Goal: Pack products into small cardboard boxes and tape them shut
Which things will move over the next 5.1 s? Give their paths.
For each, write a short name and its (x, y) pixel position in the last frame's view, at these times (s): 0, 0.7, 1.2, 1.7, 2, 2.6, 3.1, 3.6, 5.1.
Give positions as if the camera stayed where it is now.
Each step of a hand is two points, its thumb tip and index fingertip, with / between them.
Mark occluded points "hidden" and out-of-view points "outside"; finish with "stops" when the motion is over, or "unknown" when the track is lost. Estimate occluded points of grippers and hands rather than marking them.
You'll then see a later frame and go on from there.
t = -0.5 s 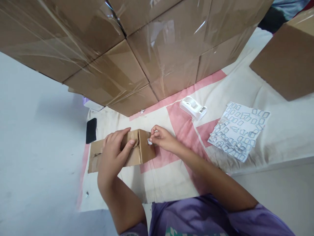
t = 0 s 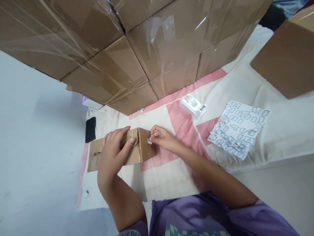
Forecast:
right hand: (146, 140)/(152, 135) (148, 141)/(151, 136) (148, 141)/(151, 138) (148, 141)/(152, 139) (148, 141)/(152, 139) (148, 141)/(152, 139) (148, 141)/(153, 140) (150, 140)/(154, 139) (150, 144)/(149, 142)

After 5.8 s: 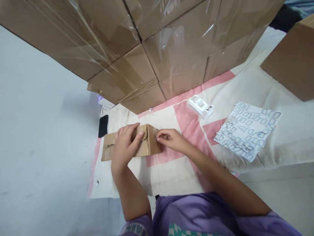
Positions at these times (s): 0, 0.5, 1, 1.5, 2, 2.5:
small closed cardboard box: (132, 142) (112, 155) (85, 204) (104, 194) hidden hidden
left hand: (142, 132)/(140, 126) (142, 134)/(140, 128) (136, 150)/(135, 140) (125, 152)/(131, 141) (148, 148)/(145, 139) (156, 144)/(154, 138)
right hand: (158, 139)/(156, 140) (152, 163)/(149, 126) (139, 178)/(139, 144) (143, 175)/(136, 150) unknown

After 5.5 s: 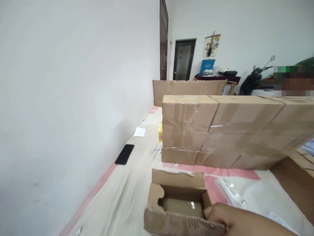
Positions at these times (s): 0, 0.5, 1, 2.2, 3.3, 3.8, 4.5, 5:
small cardboard box with torn flaps: (179, 203) (195, 223) (206, 219) (188, 228) (178, 209) (178, 212) (179, 210) (206, 224)
purple and white tissue pack: hidden hidden outside (192, 184) (167, 201) (163, 205) (173, 208) (199, 222)
right hand: outside outside outside/(231, 231) (185, 210)/(203, 163) (174, 223)/(158, 196) (170, 224)/(156, 200) (176, 216)/(167, 197) outside/(234, 212)

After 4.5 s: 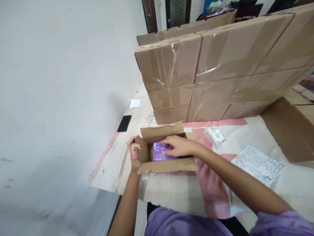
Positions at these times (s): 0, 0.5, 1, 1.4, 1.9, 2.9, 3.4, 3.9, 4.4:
small cardboard box with torn flaps: (166, 150) (186, 155) (189, 157) (192, 155) (189, 149) (185, 146) stops
purple and white tissue pack: (164, 151) (182, 156) (188, 157) hidden hidden hidden hidden hidden (181, 142)
left hand: (134, 152)/(140, 151) (147, 153)/(156, 152) (164, 152)/(158, 137) (178, 161)/(181, 150) (190, 163)/(195, 148) (245, 169)/(234, 146) (236, 161)/(231, 149) (230, 158)/(227, 147) (231, 159)/(228, 147)
right hand: (164, 154)/(158, 145) (232, 161)/(213, 147) (217, 167)/(217, 148) (213, 160)/(216, 145) (240, 141)/(232, 138) (220, 134)/(224, 139) (221, 141)/(236, 145) (230, 140)/(236, 149) (233, 146)/(236, 153)

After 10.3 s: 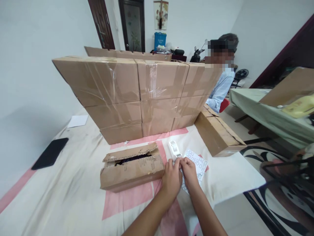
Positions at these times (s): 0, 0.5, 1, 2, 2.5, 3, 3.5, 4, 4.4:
strip of clear tape: hidden hidden hidden (157, 179) (126, 173) (101, 168) (68, 155) (95, 159) (97, 163)
right hand: (178, 159)/(184, 167) (178, 158)/(182, 166) (178, 160)/(181, 169) (162, 178)/(154, 192) unknown

